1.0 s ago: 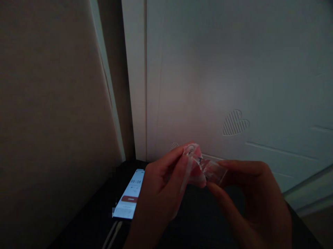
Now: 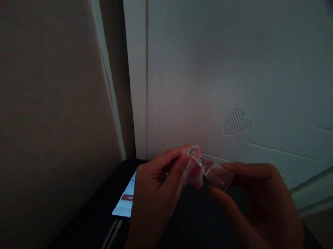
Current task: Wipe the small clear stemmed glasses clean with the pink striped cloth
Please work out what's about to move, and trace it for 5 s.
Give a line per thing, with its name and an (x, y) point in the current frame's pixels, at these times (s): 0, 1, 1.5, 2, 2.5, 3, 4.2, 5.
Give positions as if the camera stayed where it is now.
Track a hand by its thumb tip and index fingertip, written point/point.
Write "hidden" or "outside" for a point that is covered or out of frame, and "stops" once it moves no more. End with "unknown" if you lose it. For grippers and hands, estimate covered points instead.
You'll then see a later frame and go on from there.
small clear stemmed glass: (209, 169) (214, 164) (210, 163) (203, 166) (204, 174) (198, 172) (205, 179) (208, 181)
pink and white striped cloth: (189, 173) (182, 187) (187, 185) (186, 194) (189, 205) (190, 205) (199, 203) (183, 189)
left hand: (192, 158)/(201, 154) (176, 148)/(187, 141) (196, 159)/(186, 133) (193, 158)/(177, 137) (202, 170)/(177, 147) (201, 165)/(177, 149) (204, 174)/(199, 160) (206, 180)/(200, 164)
right hand: (217, 186)/(228, 172) (219, 183)/(230, 170) (214, 182)/(222, 170) (205, 186)/(212, 168) (228, 174)/(203, 177) (215, 179)/(199, 188) (204, 184)/(211, 170) (202, 190)/(213, 167)

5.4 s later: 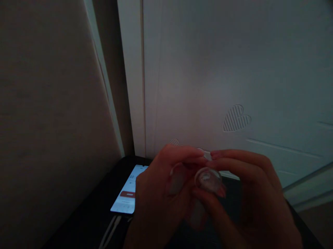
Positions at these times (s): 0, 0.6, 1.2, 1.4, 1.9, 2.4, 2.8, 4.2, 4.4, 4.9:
small clear stemmed glass: (208, 178) (215, 173) (208, 177) (206, 179) (206, 164) (203, 154) (201, 154) (207, 156) (203, 159) (209, 159)
pink and white striped cloth: (193, 201) (181, 194) (176, 188) (175, 181) (182, 185) (178, 177) (177, 181) (182, 185) (181, 188) (179, 182)
left hand: (204, 176)/(207, 162) (176, 156)/(185, 149) (175, 146)/(174, 149) (179, 147)/(176, 149) (181, 146)/(179, 144) (178, 151)/(179, 138) (181, 157)/(174, 142) (183, 158)/(177, 145) (181, 155)/(174, 143) (176, 147)/(182, 144)
right hand: (203, 186)/(209, 171) (214, 187)/(226, 172) (205, 195)/(214, 175) (204, 194)/(211, 175) (207, 178)/(215, 162) (216, 169)/(219, 156) (212, 170)/(213, 156) (217, 172)/(218, 159) (214, 174)/(216, 168) (215, 174)/(222, 167)

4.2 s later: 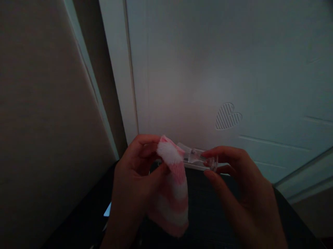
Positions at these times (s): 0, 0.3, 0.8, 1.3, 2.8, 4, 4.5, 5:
small clear stemmed glass: (199, 156) (194, 159) (200, 159) (197, 158) (190, 159) (190, 161) (189, 164) (191, 164)
pink and white striped cloth: (173, 187) (171, 191) (170, 184) hidden (167, 189) (168, 194) (170, 197) (172, 196)
left hand: (175, 159)/(167, 146) (172, 156)/(164, 144) (166, 149)/(173, 145) unknown
right hand: (209, 171)/(209, 158) (205, 173)/(208, 168) (207, 173)/(212, 167) (206, 174)/(210, 166) (203, 176)/(200, 159) (194, 177)/(191, 174) (191, 179)/(188, 177) (191, 179)/(188, 178)

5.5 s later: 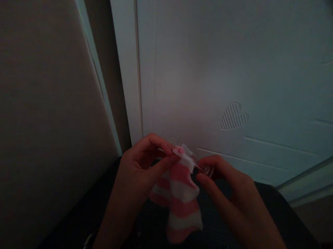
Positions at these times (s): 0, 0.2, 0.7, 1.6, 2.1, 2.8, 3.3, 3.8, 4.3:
small clear stemmed glass: (197, 162) (197, 161) (200, 163) (197, 159) (192, 168) (184, 160) (177, 158) (200, 168) (209, 169)
pink and white striped cloth: (180, 192) (179, 188) (182, 186) (182, 191) (181, 196) (172, 193) (185, 183) (193, 173) (196, 169)
left hand: (179, 154)/(170, 156) (180, 153)/(171, 154) (185, 161)/(174, 157) (185, 163)/(175, 150) (204, 184)/(196, 149) (192, 167)/(182, 137) (189, 165)/(186, 131) (193, 167)/(200, 138) (190, 166)/(204, 157)
right hand: (197, 177)/(195, 175) (197, 178)/(196, 173) (199, 175)/(195, 172) (199, 172)/(199, 181) (199, 177)/(198, 189) (194, 176)/(194, 171) (213, 169)/(217, 173) (201, 168)/(199, 165) (214, 169)/(211, 166)

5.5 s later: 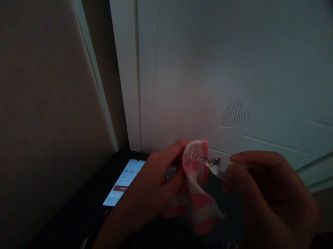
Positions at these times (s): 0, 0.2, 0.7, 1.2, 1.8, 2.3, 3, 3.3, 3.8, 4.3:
small clear stemmed glass: (215, 165) (215, 163) (212, 167) (215, 164) (222, 161) (221, 168) (214, 163) (205, 161) (206, 154) (208, 153)
pink and white striped cloth: (195, 191) (194, 194) (196, 199) (193, 195) (184, 192) (178, 193) (176, 193) (171, 192) (191, 157) (185, 183)
left hand: (191, 165)/(204, 145) (194, 167)/(206, 139) (194, 164)/(198, 153) (199, 162)/(195, 133) (183, 155)/(200, 143) (186, 157)/(193, 145) (194, 170)/(202, 150) (186, 165)/(195, 148) (193, 164)/(206, 150) (191, 168)/(209, 152)
right hand: (235, 163)/(234, 162) (232, 163)/(234, 161) (231, 165)/(231, 164) (232, 164)/(234, 161) (238, 161)/(239, 158) (234, 166)/(236, 162) (222, 159)/(221, 158) (231, 157)/(214, 153) (206, 159)/(202, 136) (196, 163)/(201, 142)

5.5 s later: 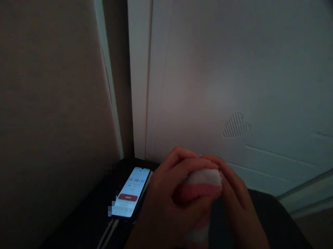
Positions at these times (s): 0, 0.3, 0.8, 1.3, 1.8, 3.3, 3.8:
pink and white striped cloth: (199, 195) (195, 197) (200, 200) (195, 189) (195, 188) (196, 196) (201, 197)
left hand: (207, 188)/(215, 171) (199, 185)/(210, 173) (201, 187)/(220, 174) (200, 183)/(210, 170) (196, 182)/(213, 165) (205, 186)/(208, 177) (209, 185)/(214, 179)
right hand: (217, 172)/(203, 162) (218, 173)/(194, 162) (209, 174)/(199, 162) (215, 171)/(198, 158) (204, 172)/(197, 158) (208, 170)/(199, 160) (219, 178)/(198, 158)

